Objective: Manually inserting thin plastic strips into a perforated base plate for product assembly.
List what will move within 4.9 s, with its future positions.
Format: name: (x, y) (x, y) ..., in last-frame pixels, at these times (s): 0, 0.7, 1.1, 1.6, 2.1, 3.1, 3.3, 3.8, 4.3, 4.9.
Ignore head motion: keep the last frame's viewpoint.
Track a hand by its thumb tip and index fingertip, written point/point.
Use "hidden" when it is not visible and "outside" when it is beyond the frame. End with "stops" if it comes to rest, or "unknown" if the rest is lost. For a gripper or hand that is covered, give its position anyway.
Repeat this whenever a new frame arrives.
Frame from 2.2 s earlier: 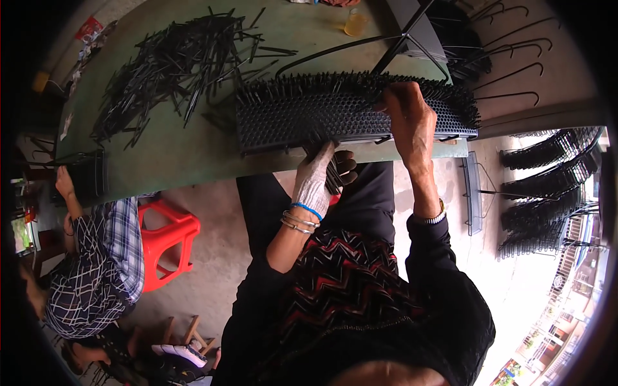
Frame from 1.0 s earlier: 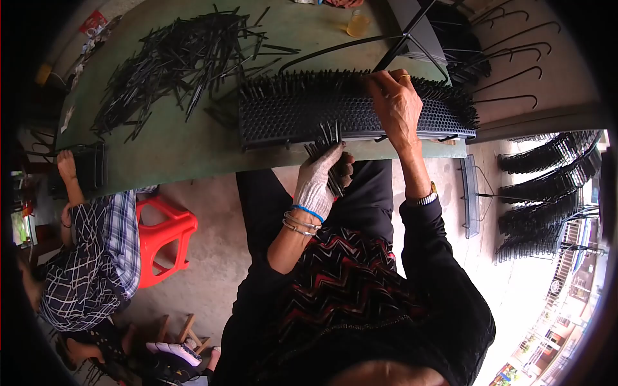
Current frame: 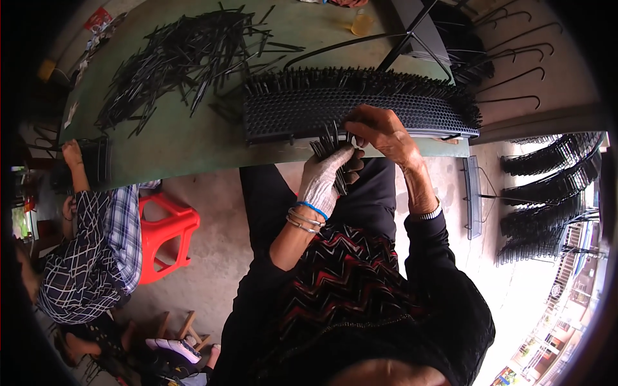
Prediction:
bundle of thin black plastic strips: (331, 149) (333, 153) (329, 149) (324, 145) (325, 147) (327, 149) (325, 149) (325, 152) (330, 160) (329, 161)
thin black plastic strip: (347, 138) (372, 91) (363, 82) hidden hidden hidden hidden hidden hidden hidden
thin black plastic strip: hidden hidden hidden (334, 129) (342, 131) (355, 84) hidden hidden hidden hidden
thin black plastic strip: hidden hidden hidden hidden hidden (335, 126) (336, 129) (340, 135) (366, 91) (363, 91)
left hand: (347, 147)/(351, 146) (336, 137)/(342, 139) (333, 138)/(339, 140) (335, 138)/(340, 139) (334, 136)/(339, 138) (334, 142)/(339, 143) (333, 142)/(338, 144) (336, 143)/(342, 146) (333, 137)/(340, 140) (328, 141)/(334, 143)
right hand: (349, 127)/(348, 125) (381, 81)/(382, 78) (364, 79)/(364, 72) (337, 115)/(337, 109) (355, 110)/(353, 108) (354, 83)/(359, 72) (346, 101)/(351, 89) (345, 120)/(342, 118) (376, 82)/(377, 79) (370, 82)/(372, 77)

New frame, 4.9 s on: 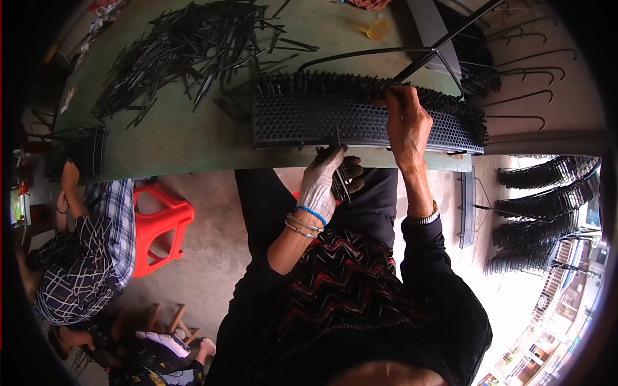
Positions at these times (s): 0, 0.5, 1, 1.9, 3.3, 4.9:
bundle of thin black plastic strips: (338, 170) (335, 170) (338, 170) (331, 152) (335, 173) (332, 171)
thin black plastic strip: (380, 102) (362, 99) hidden hidden hidden hidden
thin black plastic strip: (338, 137) (340, 135) (347, 145) (349, 142) (373, 103) hidden
right hand: (389, 95)/(391, 90) (369, 93)/(370, 81) (352, 133)/(349, 129) (354, 133)/(352, 130) (383, 88)/(385, 86) (355, 130)/(350, 129)

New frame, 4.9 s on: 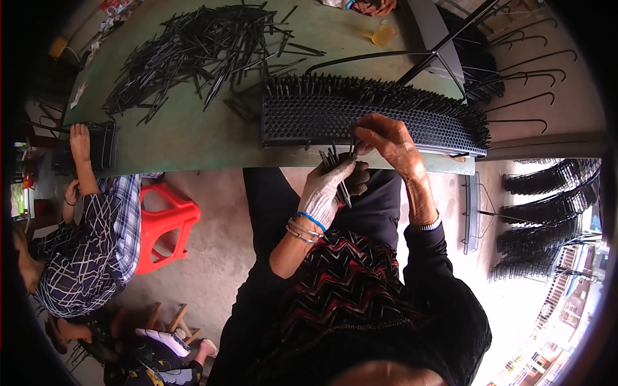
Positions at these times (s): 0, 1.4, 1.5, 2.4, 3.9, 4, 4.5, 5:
bundle of thin black plastic strips: (337, 171) (331, 151) (330, 152) (323, 154) (324, 157) (320, 149) (327, 163) (326, 164)
thin black plastic strip: (352, 147) (362, 95) hidden hidden hidden hidden hidden hidden
thin black plastic strip: hidden (337, 132) (338, 136) (356, 128) hidden hidden hidden hidden
thin black plastic strip: hidden hidden hidden hidden (346, 141) (355, 118) (361, 97) hidden
left hand: (349, 159)/(355, 158) (338, 148)/(345, 150) (338, 149)/(345, 150) (333, 147)/(338, 151) (328, 140)/(345, 147) (326, 139)/(342, 148) (331, 146)/(344, 150) (331, 150)/(347, 154)
right hand: (359, 130)/(355, 130) (360, 94)/(360, 86) (360, 99)/(360, 89) (378, 113)/(378, 110) (355, 122)/(354, 119) (369, 102)/(368, 98) (369, 89)/(373, 84) (356, 93)/(357, 87)

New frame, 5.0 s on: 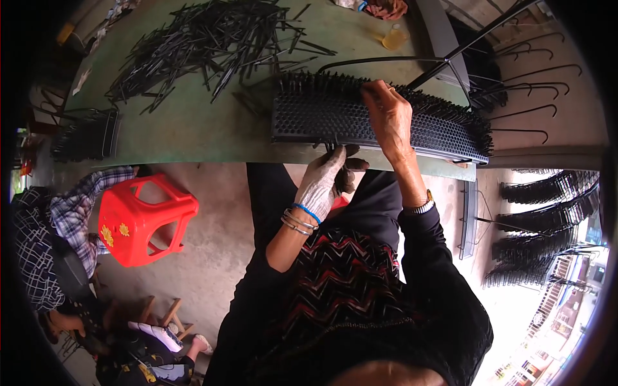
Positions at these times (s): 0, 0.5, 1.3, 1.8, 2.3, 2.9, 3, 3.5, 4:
bundle of thin black plastic strips: (335, 159) (335, 151) (335, 151) (339, 153) (336, 151) (349, 152) (345, 148) (357, 162) hidden
thin black plastic strip: hidden hidden (378, 104) (366, 96) (358, 91) hidden hidden hidden hidden
thin black plastic strip: hidden hidden hidden hidden hidden hidden hidden (354, 149) (366, 96)
left hand: (341, 146)/(356, 151) (342, 139)/(359, 146) (345, 144)/(359, 151) (349, 151)/(364, 158) (343, 143)/(357, 151) (350, 145)/(365, 152) (342, 142)/(360, 151) (360, 152)/(375, 167) (335, 144)/(350, 154)
right hand: (368, 92)/(370, 86) (363, 99)/(368, 82) (386, 91)/(389, 88) (371, 85)/(379, 85) (366, 77)/(370, 77) (367, 95)/(368, 84) (359, 97)/(364, 80) (354, 143)/(350, 142) (372, 84)/(374, 80)

